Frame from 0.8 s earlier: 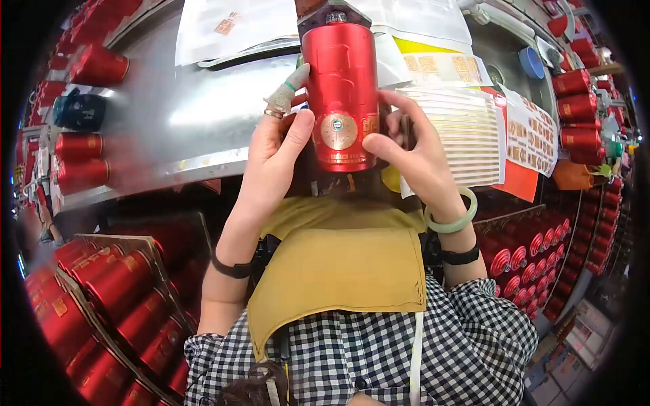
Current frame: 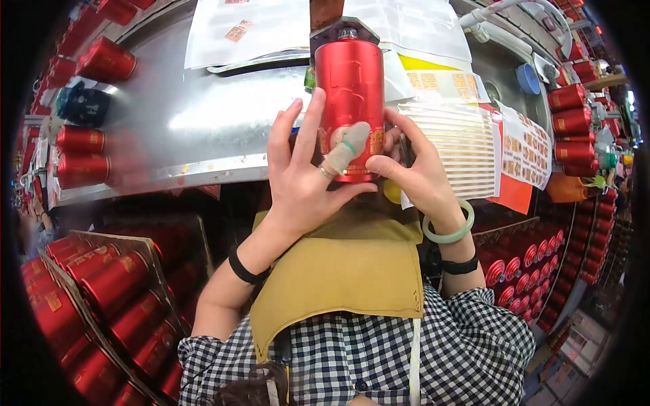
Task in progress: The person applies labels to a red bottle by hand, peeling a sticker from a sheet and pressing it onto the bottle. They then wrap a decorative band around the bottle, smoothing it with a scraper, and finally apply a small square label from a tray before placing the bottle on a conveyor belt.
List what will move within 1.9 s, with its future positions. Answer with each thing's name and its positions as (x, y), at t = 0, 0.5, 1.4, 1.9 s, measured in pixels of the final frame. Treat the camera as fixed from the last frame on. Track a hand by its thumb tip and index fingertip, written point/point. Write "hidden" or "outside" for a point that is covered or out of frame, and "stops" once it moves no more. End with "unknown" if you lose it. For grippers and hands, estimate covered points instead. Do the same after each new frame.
dark flat scraper: (403, 148) (368, 132) (404, 148) hidden
left hand: (364, 179)/(353, 127) (347, 173)/(327, 119) (364, 183)/(370, 122) (350, 172)/(356, 127)
right hand: (369, 160)/(377, 113) (390, 162)/(376, 149) (414, 136)/(416, 125) (439, 107)/(451, 113)

